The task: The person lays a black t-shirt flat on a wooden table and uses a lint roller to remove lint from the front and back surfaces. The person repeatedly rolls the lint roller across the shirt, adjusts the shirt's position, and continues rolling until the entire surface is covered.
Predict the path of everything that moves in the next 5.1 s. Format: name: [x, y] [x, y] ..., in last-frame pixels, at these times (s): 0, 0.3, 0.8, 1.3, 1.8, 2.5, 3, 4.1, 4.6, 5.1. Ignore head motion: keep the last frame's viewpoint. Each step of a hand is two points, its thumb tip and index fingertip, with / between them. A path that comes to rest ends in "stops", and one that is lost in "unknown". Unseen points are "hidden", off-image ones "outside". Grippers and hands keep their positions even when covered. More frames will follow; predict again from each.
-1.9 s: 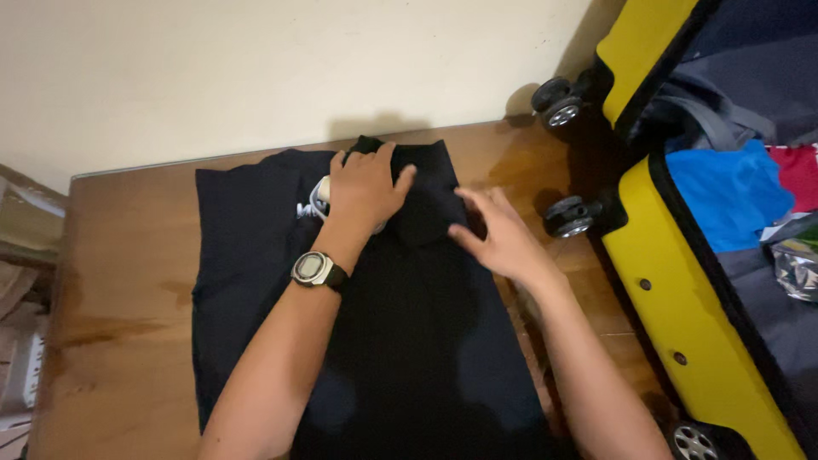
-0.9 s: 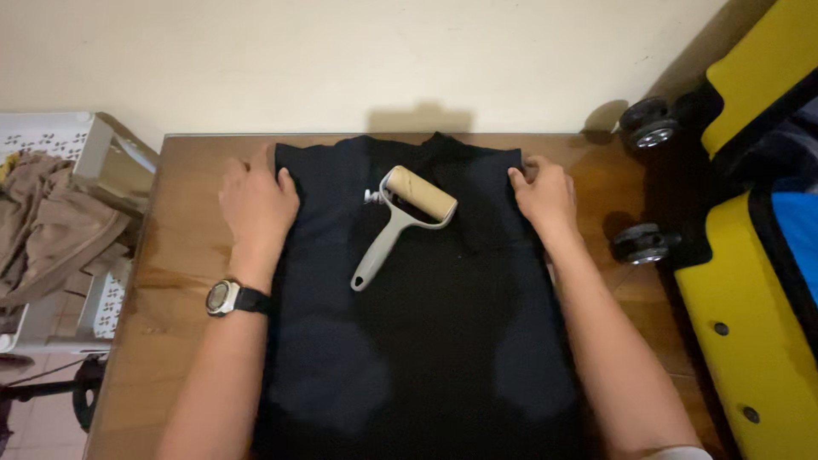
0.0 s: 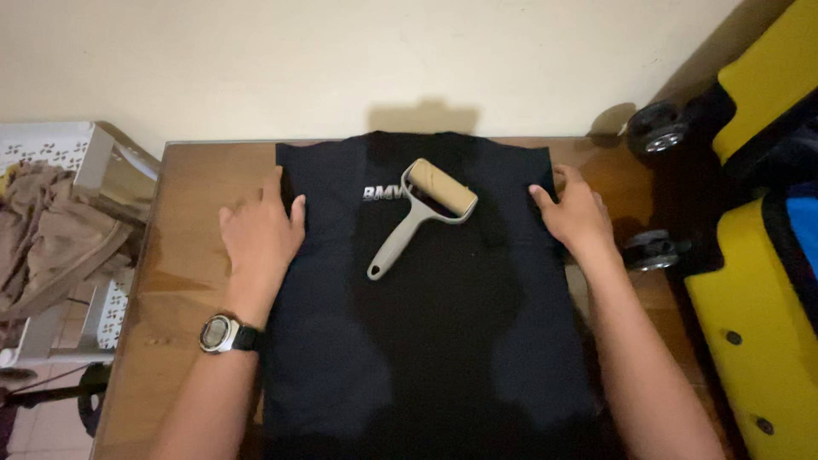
black t-shirt: [424, 326] [423, 326] [433, 324] [437, 311] [440, 313] [433, 320] [432, 299] [431, 323] [431, 321] [432, 331]
left hand: [300, 202]/[275, 171] [291, 210]/[278, 185] [288, 247]/[289, 215] [278, 275]/[291, 240] [296, 320]/[270, 280] [280, 371]/[257, 326] [309, 343]/[255, 294] [299, 436]/[263, 379] [278, 382]/[281, 340] [291, 330]/[274, 301]
right hand: [537, 192]/[561, 172] [546, 192]/[558, 171] [554, 236]/[572, 202] [550, 260]/[573, 214] [562, 296]/[592, 243] [612, 329]/[618, 291] [578, 319]/[611, 267] [608, 386]/[624, 352] [581, 330]/[592, 296] [575, 298]/[592, 265]

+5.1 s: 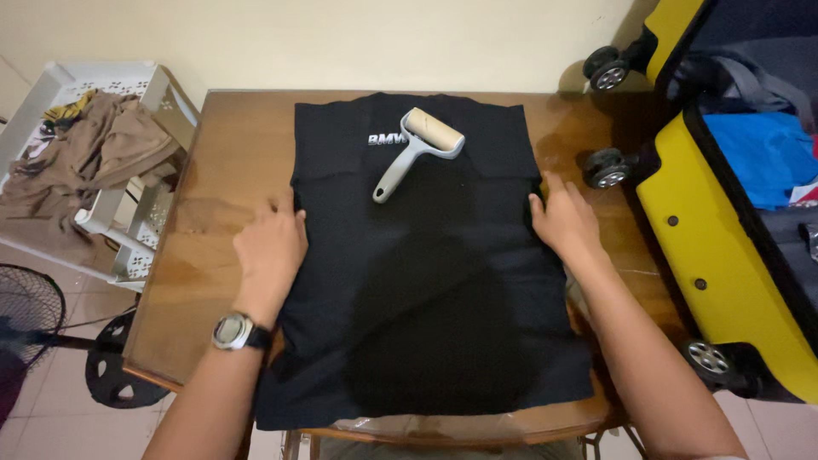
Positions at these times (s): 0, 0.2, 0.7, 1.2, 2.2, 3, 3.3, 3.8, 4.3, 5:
black t-shirt: [418, 249] [418, 248] [410, 234] stops
gray lint roller: [421, 144] [421, 144] hidden hidden [496, 136] [489, 93] [495, 113] [506, 140] [489, 98] [509, 142]
left hand: [301, 216]/[287, 192] [286, 211]/[289, 181] [331, 174]/[328, 149] [341, 166]/[332, 140] [436, 141]/[436, 114] [447, 135]/[446, 107] [451, 136]/[445, 106] [454, 144]/[444, 107] stops
right hand: [535, 199]/[548, 173] [535, 191]/[543, 163] [514, 168]/[519, 141] [502, 163]/[512, 137] [501, 172]/[507, 133] [492, 118]/[495, 91] [502, 144]/[507, 112] [517, 174]/[519, 140] [497, 127]/[501, 99] [520, 176]/[524, 143]

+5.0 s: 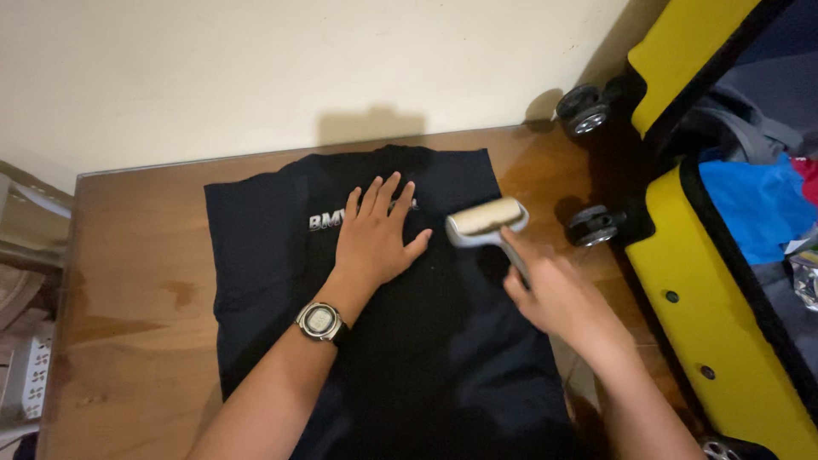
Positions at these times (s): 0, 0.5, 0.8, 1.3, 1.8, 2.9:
gray lint roller: [493, 233] [461, 171] [462, 177] stops
left hand: [426, 234]/[408, 183] [410, 232]/[407, 200] [371, 262]/[374, 236] [343, 264]/[349, 229] [383, 275]/[381, 237] [377, 272]/[373, 233]
right hand: [513, 278]/[510, 228] [466, 212]/[469, 170] [465, 217]/[470, 174] [434, 238]/[440, 191] stops

